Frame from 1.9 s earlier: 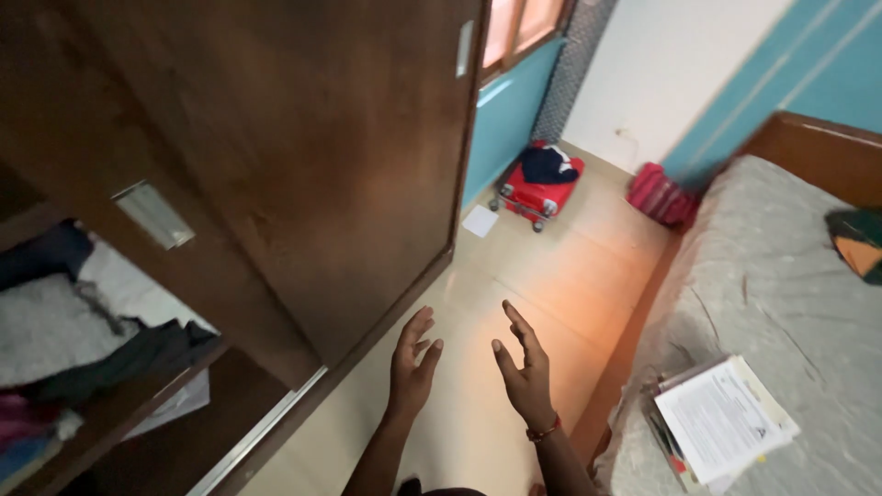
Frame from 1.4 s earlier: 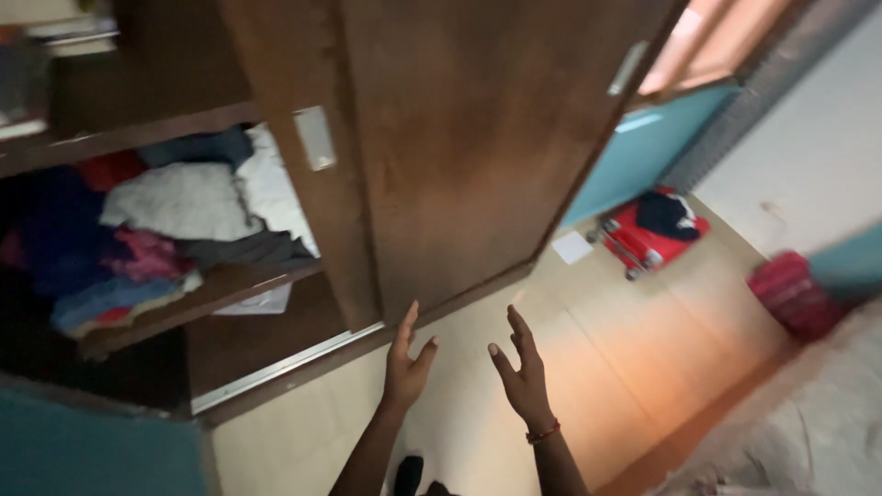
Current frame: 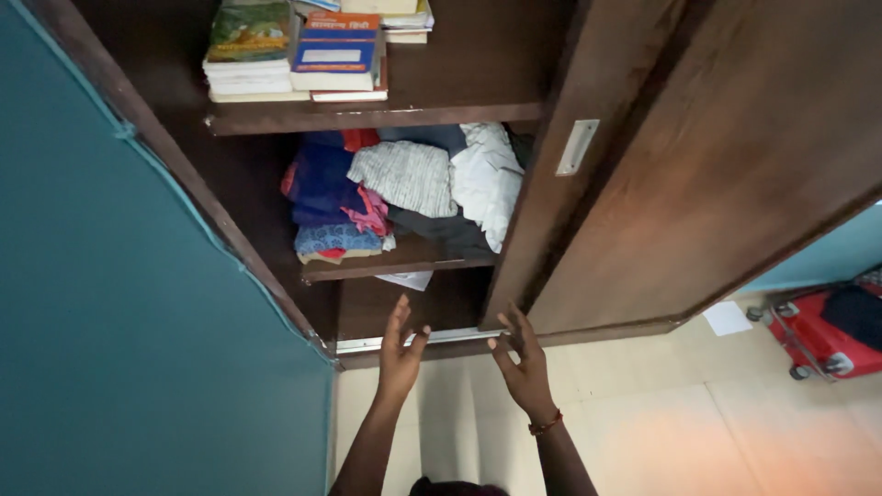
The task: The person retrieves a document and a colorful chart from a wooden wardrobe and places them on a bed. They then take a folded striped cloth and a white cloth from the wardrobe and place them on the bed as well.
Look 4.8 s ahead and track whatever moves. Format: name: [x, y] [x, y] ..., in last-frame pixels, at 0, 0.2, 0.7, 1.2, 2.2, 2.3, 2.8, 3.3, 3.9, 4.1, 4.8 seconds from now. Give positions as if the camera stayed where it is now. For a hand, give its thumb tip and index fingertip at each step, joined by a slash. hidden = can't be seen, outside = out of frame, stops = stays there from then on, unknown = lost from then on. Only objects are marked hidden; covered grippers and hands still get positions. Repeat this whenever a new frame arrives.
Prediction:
left hand: [426, 329]/[405, 298] [426, 326]/[404, 295] [450, 297]/[427, 269] [461, 290]/[439, 263] [386, 237]/[370, 214] [386, 237]/[370, 214] [384, 235]/[369, 214] [390, 239]/[378, 220] [395, 245]/[388, 228] [401, 252]/[392, 233] [406, 255]/[397, 237]
right hand: [492, 343]/[512, 304] [487, 335]/[502, 297] [512, 305]/[526, 270] [520, 294]/[531, 261] [425, 235]/[441, 207] [424, 234]/[439, 207] [427, 226]/[438, 199] [423, 237]/[432, 214] [421, 259]/[428, 241] [419, 268]/[427, 248] [418, 270]/[427, 253]

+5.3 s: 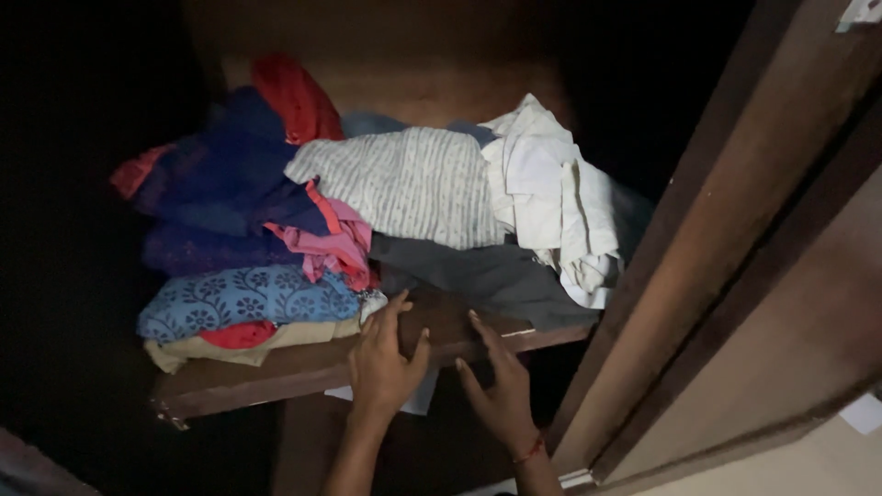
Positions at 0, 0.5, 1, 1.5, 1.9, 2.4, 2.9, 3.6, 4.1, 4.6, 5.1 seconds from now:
grey-and-white striped cloth: [413, 183] [413, 183] [413, 183] [404, 176] [422, 189] [442, 193] [468, 233] [477, 238] [480, 225] [481, 241] [471, 229]
left hand: [424, 331]/[401, 289] [422, 333]/[402, 292] [421, 333]/[401, 293] [427, 270]/[405, 246] [406, 193]/[416, 195] [429, 221]/[431, 213] [433, 219]/[459, 220] [449, 220]/[462, 222] [451, 224]/[461, 219] [475, 240]/[471, 222] [444, 223]/[458, 226]
right hand: [459, 361]/[475, 316] [448, 247]/[456, 202] [451, 232]/[439, 201] [477, 216]/[469, 195] [476, 229]/[475, 205] [531, 201]/[524, 169] [536, 222]/[512, 215] [503, 272]/[502, 258] [504, 274]/[506, 254] [504, 257]/[505, 243] [508, 236]/[510, 226]

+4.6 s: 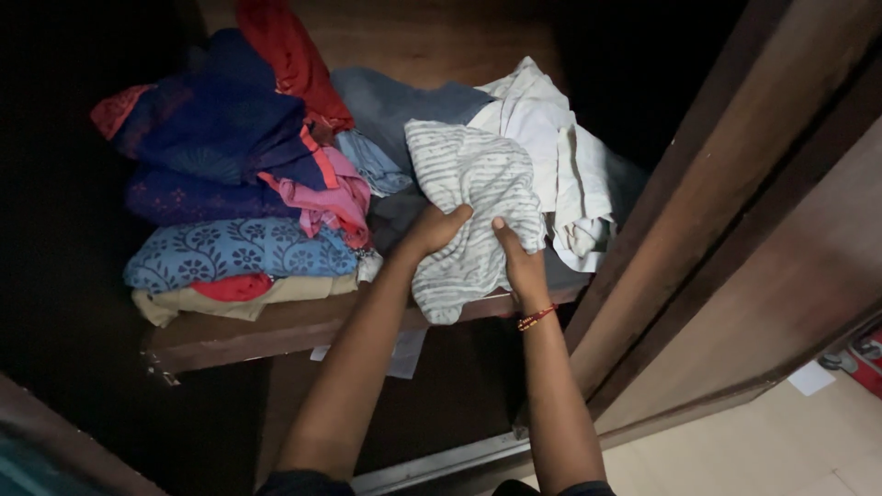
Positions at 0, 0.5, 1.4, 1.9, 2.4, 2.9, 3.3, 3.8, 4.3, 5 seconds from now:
grey-and-white striped cloth: [473, 209] [465, 189] outside hidden hidden hidden hidden hidden hidden hidden
left hand: [468, 207]/[464, 189] [436, 189]/[450, 193] outside unknown
right hand: [498, 225]/[499, 211] [503, 204]/[505, 194] outside unknown

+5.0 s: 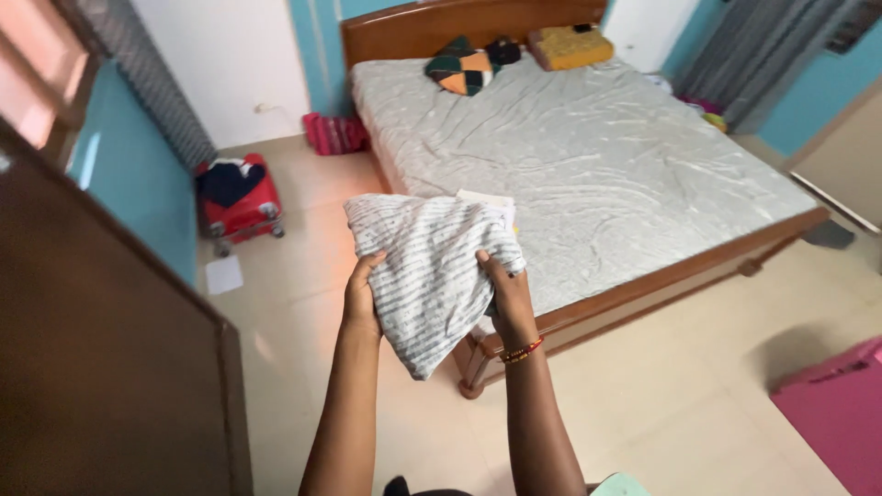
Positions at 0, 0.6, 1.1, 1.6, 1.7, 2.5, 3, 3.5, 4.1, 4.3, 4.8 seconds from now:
grey-and-white striped cloth: [430, 273] [493, 278] [549, 253] [592, 226] [595, 218] [604, 179] [594, 195] [582, 205] [591, 212] stops
left hand: [381, 253]/[396, 244] [449, 239]/[464, 237] [513, 211]/[524, 213] [565, 182]/[574, 187] [571, 174]/[581, 178] [587, 133]/[597, 140] [578, 153]/[585, 159] [570, 163]/[571, 167] [573, 166]/[574, 169] [576, 163]/[578, 166] [601, 160]/[592, 163]
right hand: [482, 254]/[482, 241] [537, 265]/[538, 258] [601, 234]/[604, 227] [651, 196]/[650, 196] [654, 190]/[653, 189] [657, 142]/[655, 143] [642, 149]/[645, 149] [626, 173]/[633, 168] [633, 163]/[636, 162] [641, 160]/[639, 159] [647, 141]/[641, 140]

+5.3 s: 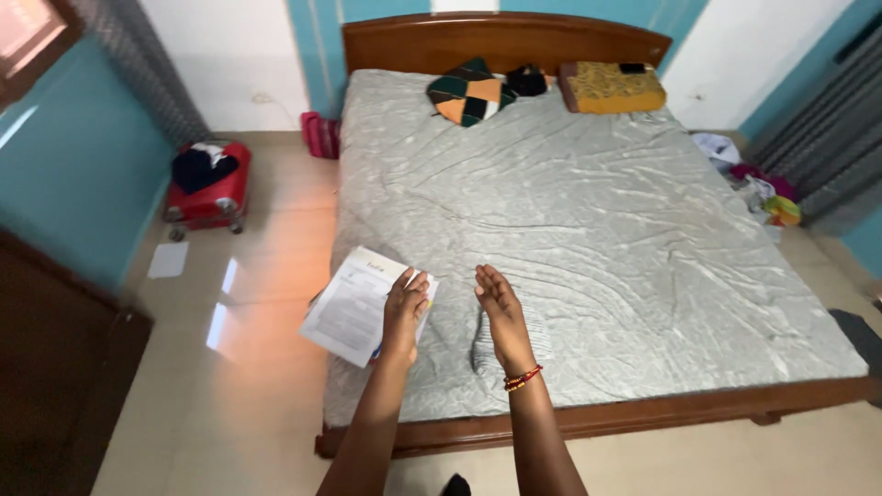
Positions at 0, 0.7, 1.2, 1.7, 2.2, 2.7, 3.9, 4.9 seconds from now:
left hand: [418, 288]/[414, 270] [162, 349]/[164, 322] outside outside outside outside unknown
right hand: [480, 290]/[485, 266] [252, 323]/[256, 288] [38, 364]/[35, 323] outside outside outside unknown

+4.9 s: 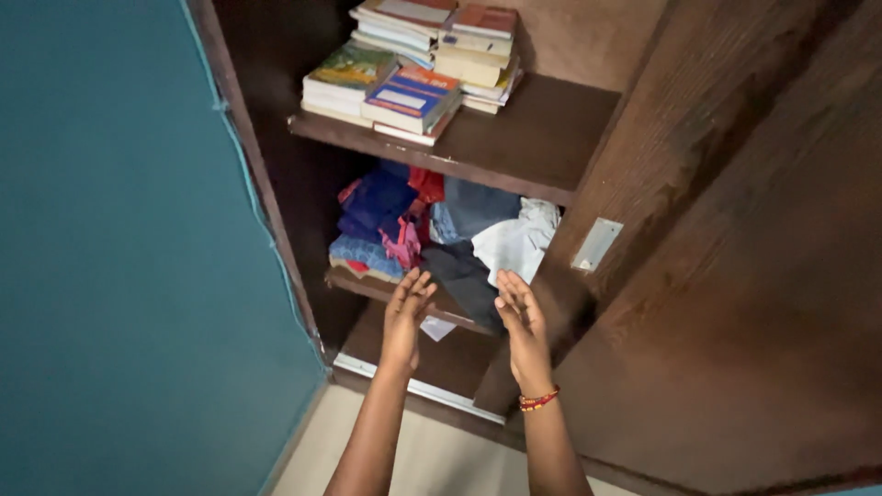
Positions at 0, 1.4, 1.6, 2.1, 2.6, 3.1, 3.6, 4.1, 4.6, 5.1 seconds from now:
white cloth: [517, 242] [517, 242] [517, 242] [517, 242] [517, 242] [517, 242] [517, 242] [531, 249] stops
left hand: [418, 292]/[417, 271] [468, 207]/[473, 200] [473, 199]/[478, 193] [483, 200]/[490, 199] [495, 219]/[499, 219] [509, 249]/[505, 249] [506, 260]/[498, 251] [511, 255]/[497, 240] [514, 251]/[504, 238] [511, 243]/[505, 241]
right hand: [501, 302]/[507, 274] [514, 228]/[524, 213] [521, 217]/[532, 204] [522, 213]/[535, 202] [526, 222]/[537, 217] [528, 238]/[553, 236] [515, 255]/[552, 244] [529, 272]/[556, 272] [545, 278]/[555, 272] [520, 259]/[536, 247]

